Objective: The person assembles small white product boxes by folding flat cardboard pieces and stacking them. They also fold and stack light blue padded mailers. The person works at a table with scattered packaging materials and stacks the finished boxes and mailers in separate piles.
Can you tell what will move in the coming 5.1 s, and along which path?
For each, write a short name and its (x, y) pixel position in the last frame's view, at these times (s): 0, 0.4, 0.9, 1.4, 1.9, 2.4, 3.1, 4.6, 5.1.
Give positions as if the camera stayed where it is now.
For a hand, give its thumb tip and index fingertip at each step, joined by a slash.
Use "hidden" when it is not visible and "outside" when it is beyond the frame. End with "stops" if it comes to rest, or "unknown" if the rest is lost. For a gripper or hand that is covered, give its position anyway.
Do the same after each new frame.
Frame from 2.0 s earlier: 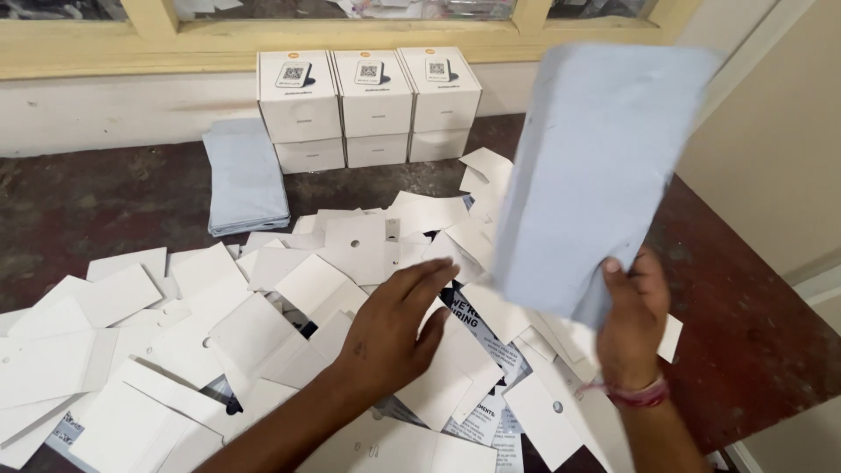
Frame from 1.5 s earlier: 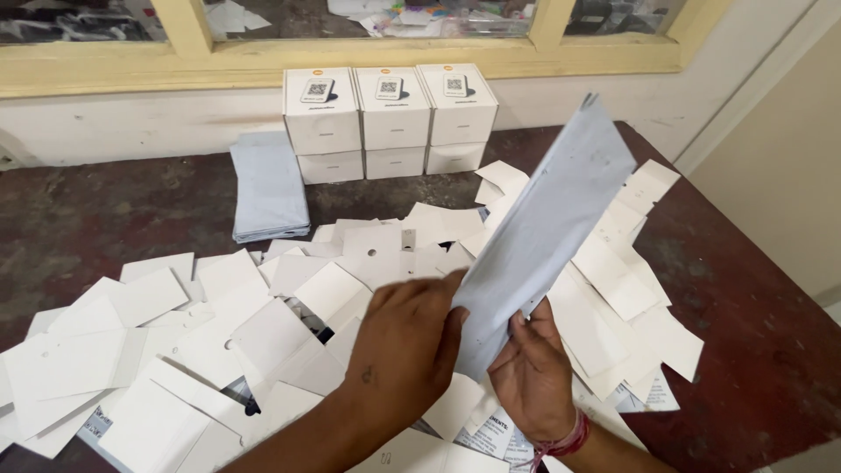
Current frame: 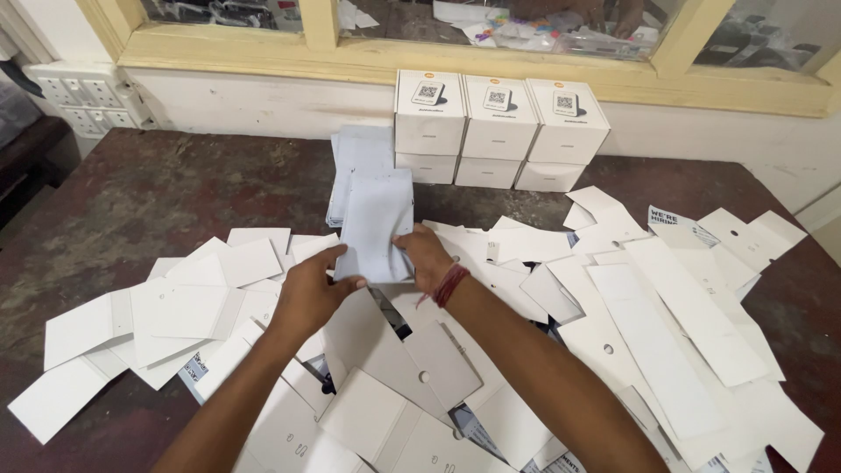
light blue padded mailer: (377, 226) (370, 222) (358, 187) (361, 174) stops
flat white cardboard insert: hidden hidden hidden hidden hidden hidden (492, 293) (482, 300) (402, 424)
left hand: (367, 283)/(343, 245) (363, 273)/(335, 240) (351, 239)/(329, 223) (350, 219)/(333, 209) (355, 217)/(330, 194) (378, 231)/(366, 207) (424, 302)/(424, 272) (422, 415)/(390, 363) (302, 341)/(371, 336)
right hand: (395, 236)/(387, 230) (387, 231)/(379, 225) (375, 234)/(382, 208) (384, 223)/(384, 216) (390, 227)/(386, 221) (414, 245)/(414, 227) (527, 329)/(541, 290) (508, 305)/(502, 273) (453, 362)/(421, 349)

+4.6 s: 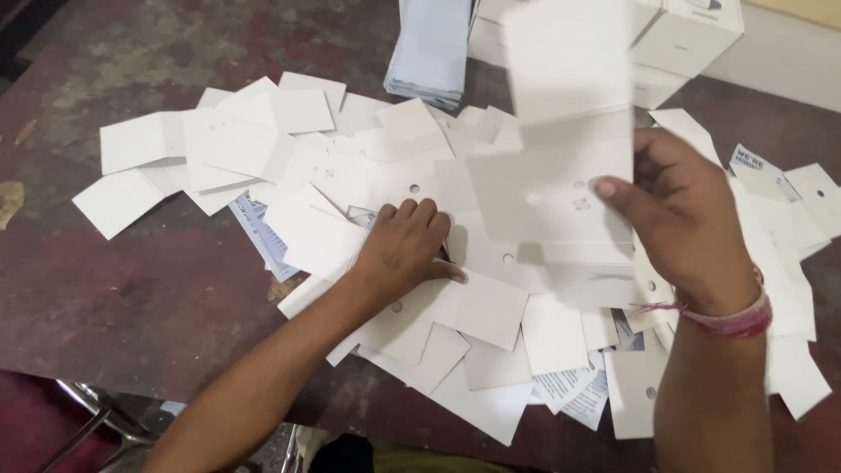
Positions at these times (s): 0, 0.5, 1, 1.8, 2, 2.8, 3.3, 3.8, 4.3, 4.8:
flat white cardboard insert: (565, 177) (457, 273) (448, 237) (329, 150) (327, 146) (450, 230) hidden hidden hidden hidden
flat white cardboard insert: hidden hidden hidden (455, 301) (455, 299) (501, 247) (442, 234) (434, 240) (431, 241) (426, 243)
left hand: (458, 281)/(437, 229) (370, 176)/(429, 196) (408, 229)/(463, 236) (295, 161)/(349, 127) (270, 141)/(342, 119) (414, 208)/(465, 221) (422, 236)/(439, 222) (419, 243)/(438, 217) (416, 237)/(439, 216) (408, 237)/(444, 208)
right hand: (594, 187)/(596, 153) (523, 228)/(495, 208) (444, 243)/(433, 229) (426, 326)/(406, 245) (436, 298)/(425, 242) (489, 236)/(489, 250) (499, 238)/(492, 184) (482, 293)/(463, 199) (479, 293)/(455, 191) (477, 292)/(449, 188)

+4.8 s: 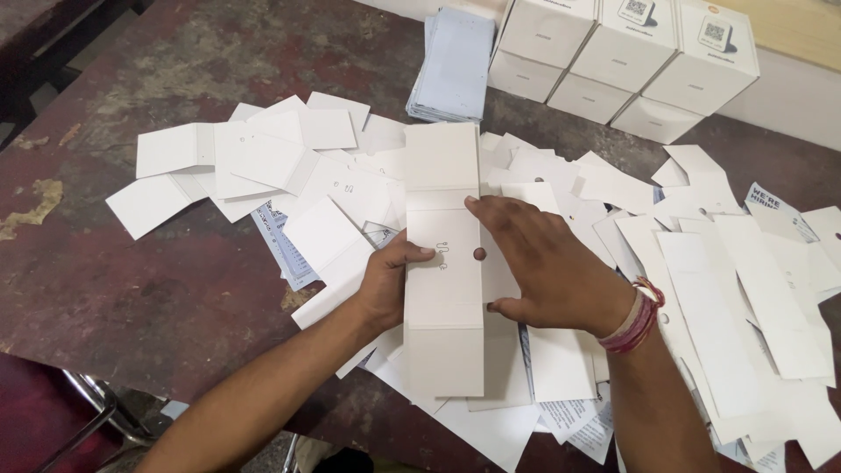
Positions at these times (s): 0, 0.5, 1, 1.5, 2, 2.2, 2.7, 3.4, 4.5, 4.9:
flat white cardboard insert: (445, 258) (444, 258) (386, 213) (390, 216) (391, 219) (393, 221) (406, 233) hidden hidden hidden
flat white cardboard insert: hidden hidden (496, 295) (496, 298) (489, 293) (503, 290) (606, 208) (413, 242) (416, 252) (427, 256)
left hand: (428, 251)/(464, 225) (425, 256)/(445, 224) (365, 180)/(412, 178) (359, 173)/(406, 175) (362, 175)/(403, 175) (363, 177)/(406, 176) (377, 185)/(424, 189) (378, 192)/(430, 197) (406, 253)/(439, 205) (427, 263)/(442, 220)
right hand: (493, 309)/(472, 205) (495, 303)/(458, 209) (506, 260)/(507, 175) (513, 321)/(486, 226) (513, 301)/(501, 200) (521, 293)/(520, 189) (617, 230)/(699, 167) (455, 281)/(443, 261) (455, 310)/(452, 195) (466, 294)/(442, 204)

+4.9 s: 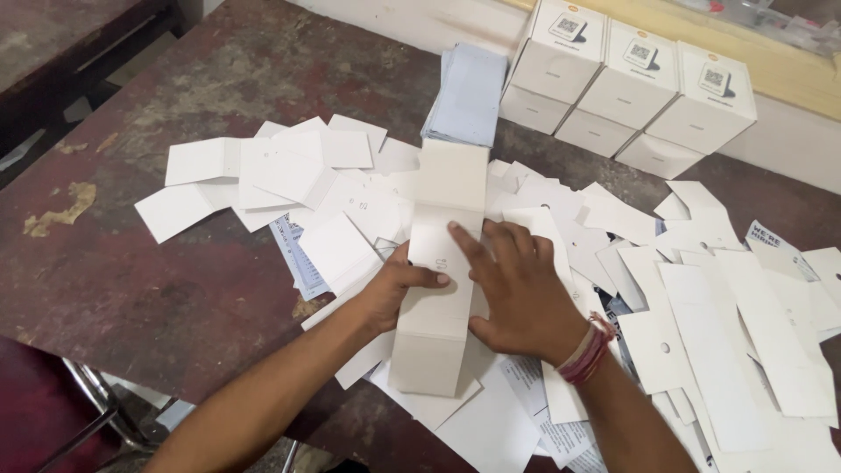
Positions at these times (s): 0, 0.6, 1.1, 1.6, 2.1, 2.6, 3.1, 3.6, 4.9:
flat white cardboard insert: (440, 269) (415, 251) (392, 235) (393, 231) hidden hidden hidden hidden hidden
flat white cardboard insert: hidden hidden (519, 266) (608, 272) (465, 318) (450, 286) (440, 274) (438, 273) (416, 257)
left hand: (439, 278)/(454, 239) (415, 241)/(435, 209) (387, 213)/(417, 210) (387, 201)/(421, 203) (439, 255)/(462, 269) (440, 275)/(460, 253) (429, 264)/(453, 241) (429, 279)/(456, 239) (413, 230)/(442, 236)
right hand: (475, 310)/(457, 222) (521, 298)/(523, 216) (479, 289)/(498, 216) (671, 256)/(678, 195) (527, 253)/(476, 226) (516, 262)/(516, 207) (484, 323)/(483, 242) (477, 319)/(476, 239) (521, 299)/(531, 226)

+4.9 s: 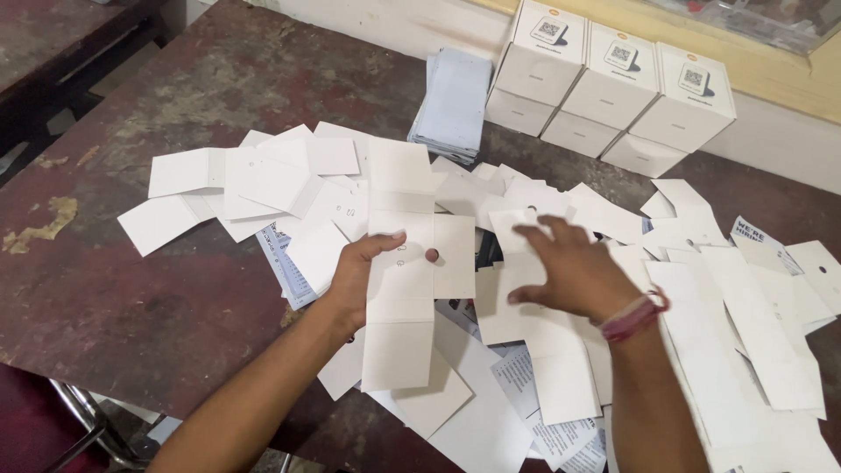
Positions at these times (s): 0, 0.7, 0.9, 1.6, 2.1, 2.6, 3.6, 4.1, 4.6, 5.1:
flat white cardboard insert: (536, 282) (542, 276) (569, 249) (415, 259) (408, 262) (418, 265) (412, 279) (414, 279) (414, 267) (411, 267)
flat white cardboard insert: hidden hidden hidden (528, 220) (528, 220) (528, 220) (525, 219) (527, 221) (531, 207) (551, 288)
left hand: (399, 234)/(429, 239) (409, 238)/(434, 246) (409, 230)/(435, 244) (375, 211)/(421, 218) (399, 257)/(424, 224) (414, 273)/(436, 238) (419, 257)/(437, 261) (420, 257)/(436, 260) (412, 249)/(439, 243) (410, 246)/(434, 241)
right hand: (509, 298)/(517, 226) (509, 266)/(540, 197) (563, 258)/(604, 165) (418, 324)/(376, 313) (474, 325)/(421, 302) (457, 318)/(457, 245) (492, 277)/(516, 219) (494, 269)/(517, 225) (567, 225)/(561, 207) (584, 237)/(576, 248)

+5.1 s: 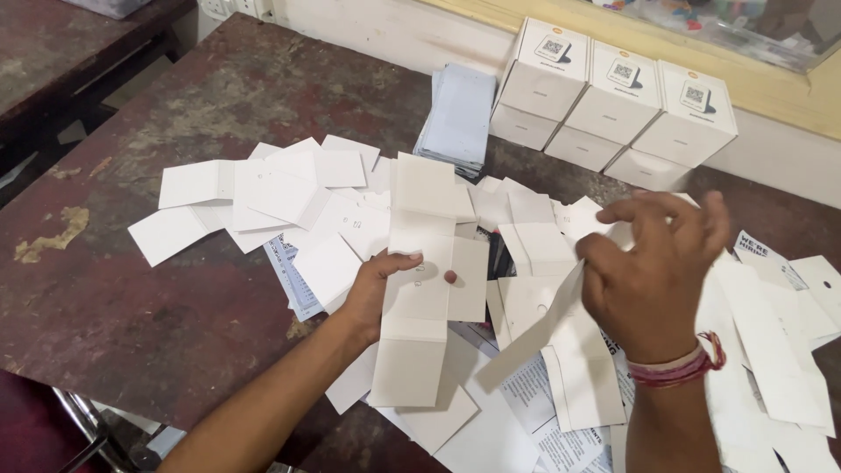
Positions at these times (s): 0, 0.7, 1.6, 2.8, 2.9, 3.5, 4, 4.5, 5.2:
flat white cardboard insert: (559, 302) (460, 306) (435, 284) (432, 285) (428, 288) (425, 279) (424, 282) (427, 284) hidden
flat white cardboard insert: hidden hidden hidden hidden hidden (545, 308) (546, 303) (547, 198) (426, 281)
left hand: (419, 258)/(442, 253) (442, 289)/(457, 268) (424, 276)/(441, 250) (432, 297)/(443, 262) (429, 293)/(440, 258) (431, 283)/(440, 253) (426, 286)/(438, 257) (411, 237)/(449, 250) (417, 262)/(439, 244)
right hand: (591, 252)/(583, 263) (457, 282)/(437, 260) (474, 333)/(463, 258) (469, 339)/(455, 268) (469, 335)/(465, 255) (514, 335)/(527, 257) (534, 309)/(535, 244) (594, 248)/(588, 222) (511, 296)/(501, 297)

